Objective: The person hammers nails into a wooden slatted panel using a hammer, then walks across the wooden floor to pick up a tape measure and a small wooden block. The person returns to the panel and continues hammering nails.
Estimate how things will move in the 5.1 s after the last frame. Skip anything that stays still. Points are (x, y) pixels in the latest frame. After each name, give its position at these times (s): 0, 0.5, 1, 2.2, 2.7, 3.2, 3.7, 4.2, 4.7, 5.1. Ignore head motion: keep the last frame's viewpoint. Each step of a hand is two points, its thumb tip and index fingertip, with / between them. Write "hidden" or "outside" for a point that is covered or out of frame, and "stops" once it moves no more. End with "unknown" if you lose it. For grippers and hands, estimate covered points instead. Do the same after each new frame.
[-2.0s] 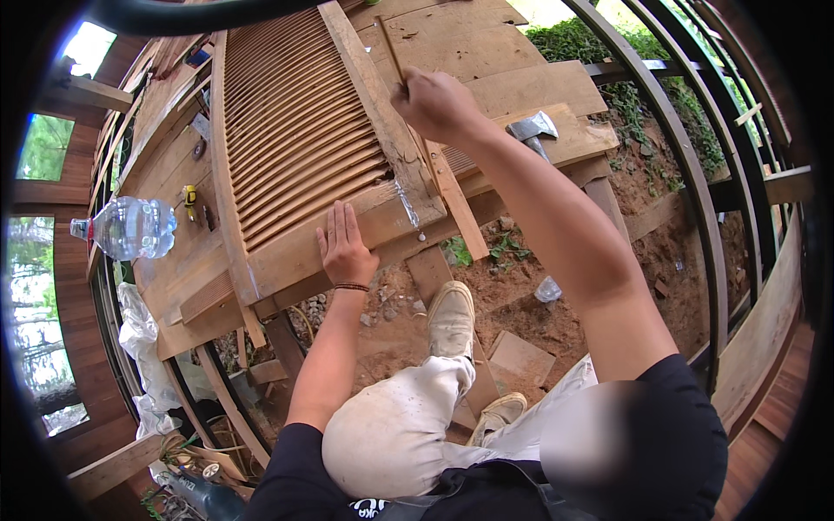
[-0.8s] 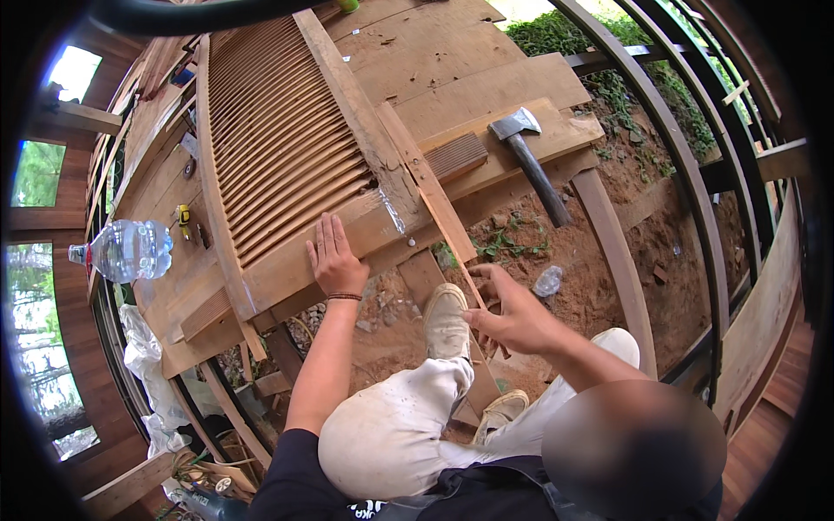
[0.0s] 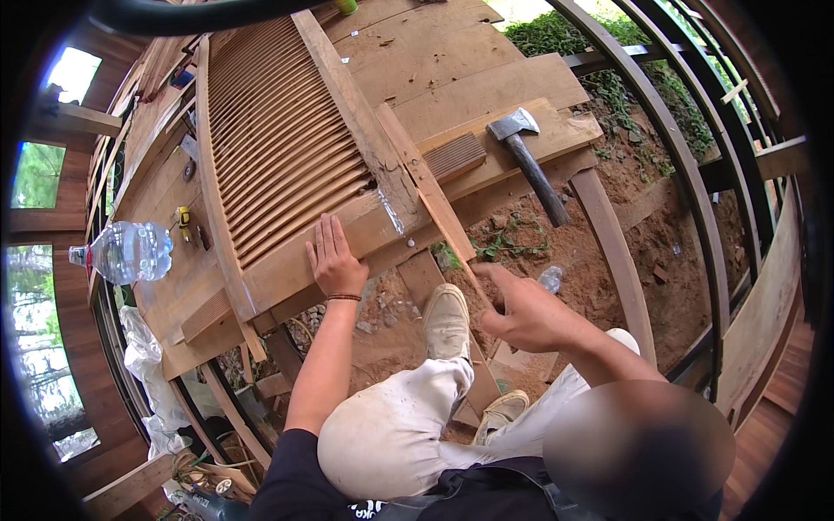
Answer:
thin pointed wooden stick: (470, 279) (469, 279) (467, 274) (452, 230) (467, 278) (444, 240) (386, 112) (403, 114) (481, 241) (472, 278)
right hand: (485, 315)/(485, 278) (481, 320)/(482, 309) (491, 343)/(487, 308) (439, 223)/(436, 220) (501, 341)/(488, 325) (461, 296)/(429, 218) (350, 75)/(370, 80) (377, 69)/(388, 72) (510, 272)/(506, 264) (495, 334)/(490, 312)

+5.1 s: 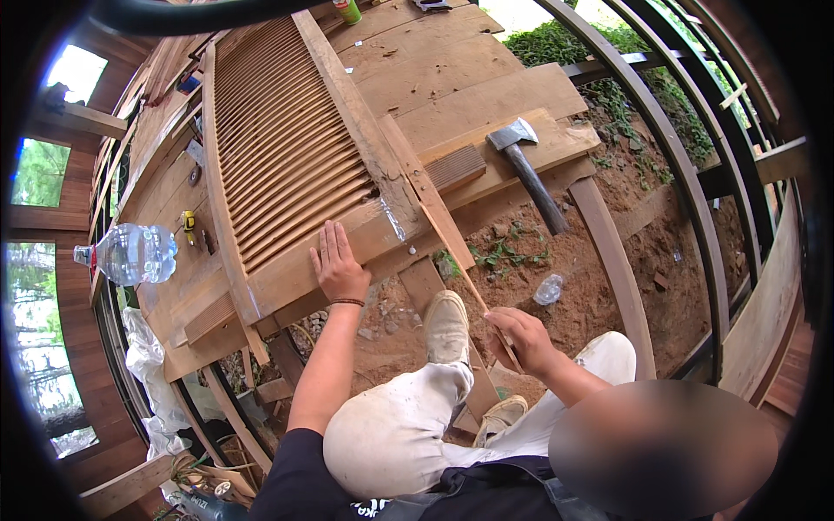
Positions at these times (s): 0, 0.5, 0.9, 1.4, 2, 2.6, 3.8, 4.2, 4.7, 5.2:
thin pointed wooden stick: (470, 284) (480, 284) (477, 280) (481, 286) (472, 284) (467, 279) (462, 267) (461, 265) (461, 267) (453, 261)
hatchet with a dark handle: (526, 171) (526, 171) (521, 187) (573, 390) (552, 374) (545, 370) (539, 364) (566, 399) (543, 358) (540, 313)
left hand: (357, 263)/(336, 222) (486, 287)/(494, 276) (489, 286)/(499, 276) (488, 278)/(497, 271) (481, 277)/(489, 271) (475, 273)/(483, 266) (471, 259)/(472, 257) (471, 257)/(471, 255) (468, 253)/(473, 243) (390, 270)/(367, 241)
right hand: (493, 339)/(488, 317) (532, 251)/(533, 220) (517, 216)/(525, 214) (559, 370)/(568, 361) (551, 362)/(554, 355) (550, 368)/(551, 356) (542, 355)/(544, 351) (540, 362)/(544, 355) (540, 356)/(541, 348) (532, 334)/(537, 330)

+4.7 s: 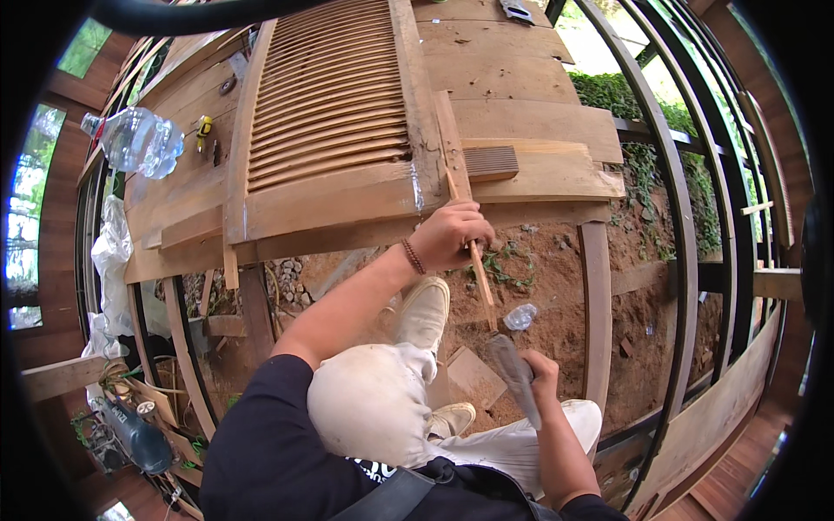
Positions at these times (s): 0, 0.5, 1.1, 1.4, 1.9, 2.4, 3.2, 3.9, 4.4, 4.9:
hatchet with a dark handle: (517, 370) (525, 327) (526, 308) (530, 267) (489, 177) (480, 168) (473, 180) stops
left hand: (479, 245)/(489, 237) (394, 236)/(384, 200) (384, 231)/(371, 191) (384, 230)/(372, 190) (389, 233)/(376, 193) (384, 229)/(374, 193) (386, 231)/(375, 194) stops
right hand: (510, 369)/(515, 361) (507, 347)/(512, 344) (511, 316)/(513, 317) (517, 290)/(527, 287) (487, 200)/(506, 186) (482, 180)/(496, 157) (439, 217)/(423, 194) (488, 270)/(490, 257) (435, 268)/(424, 235) (433, 264)/(424, 227)

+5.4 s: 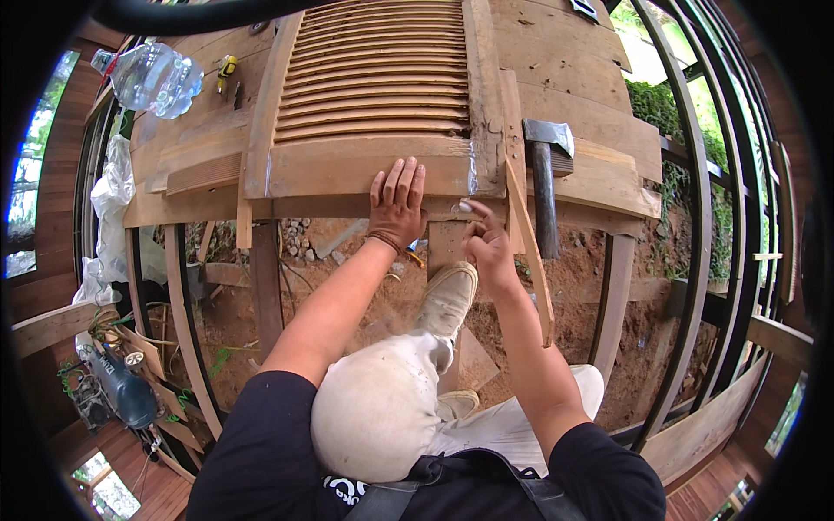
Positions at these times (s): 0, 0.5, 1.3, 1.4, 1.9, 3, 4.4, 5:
right hand: (467, 247)/(464, 207) (466, 229)/(481, 180) (463, 238)/(481, 185) (464, 239)/(483, 187) (463, 236)/(488, 186) (465, 241)/(462, 193) outside outside

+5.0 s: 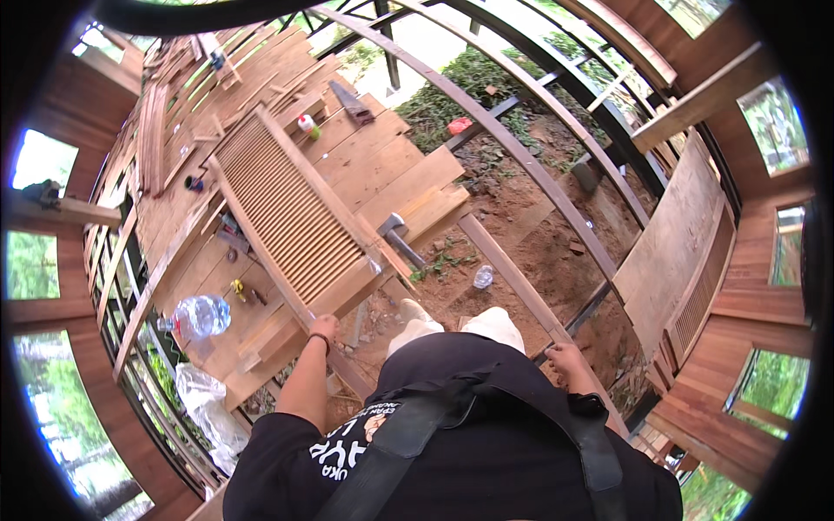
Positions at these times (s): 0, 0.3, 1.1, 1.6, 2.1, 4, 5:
left hand: (340, 323)/(342, 324) (369, 271)/(372, 272) (414, 289)/(415, 297) (348, 206)/(352, 209) (348, 229)/(352, 236) (388, 167)/(395, 165) (373, 183)/(378, 185)
right hand: (547, 352)/(548, 355) (560, 341)/(561, 343) (548, 177)/(548, 179) (474, 127)/(478, 126) (399, 73)/(402, 76) (301, 122)/(300, 124) (224, 44)/(207, 70)

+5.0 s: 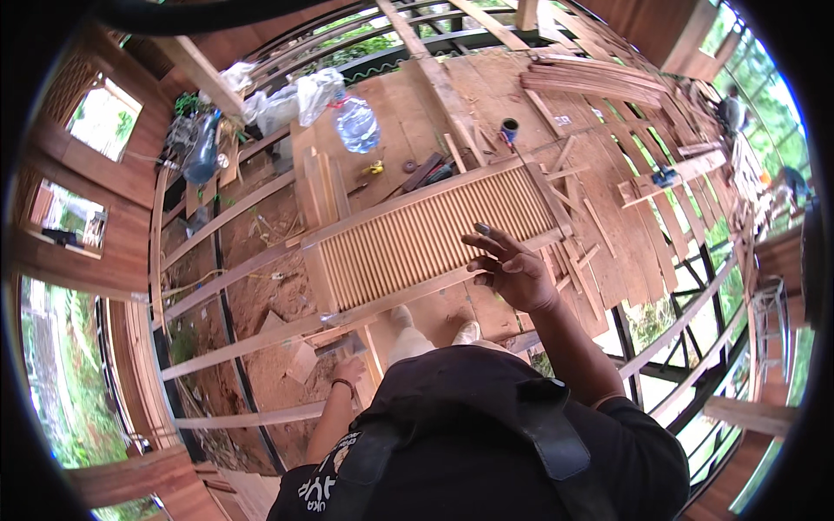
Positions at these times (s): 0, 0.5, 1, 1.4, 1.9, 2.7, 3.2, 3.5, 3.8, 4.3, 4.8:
left hand: (358, 357)/(360, 359) (359, 355)/(364, 360) (362, 356)/(357, 357) (367, 347)/(362, 344) (365, 355)/(368, 359) (359, 354)/(363, 355) (357, 351)/(360, 350) (355, 359)/(358, 358) (344, 387)/(348, 385) (379, 441)/(381, 442) (469, 407)/(465, 413)
right hand: (509, 267)/(478, 228) (508, 275)/(496, 277) (539, 367)/(543, 369) (532, 336)/(535, 338) (535, 355)/(539, 355) (536, 347)/(539, 351) (536, 347)/(538, 354) (534, 347)/(534, 353) (514, 321)/(516, 326) (422, 268)/(424, 269) (386, 256)/(388, 255)

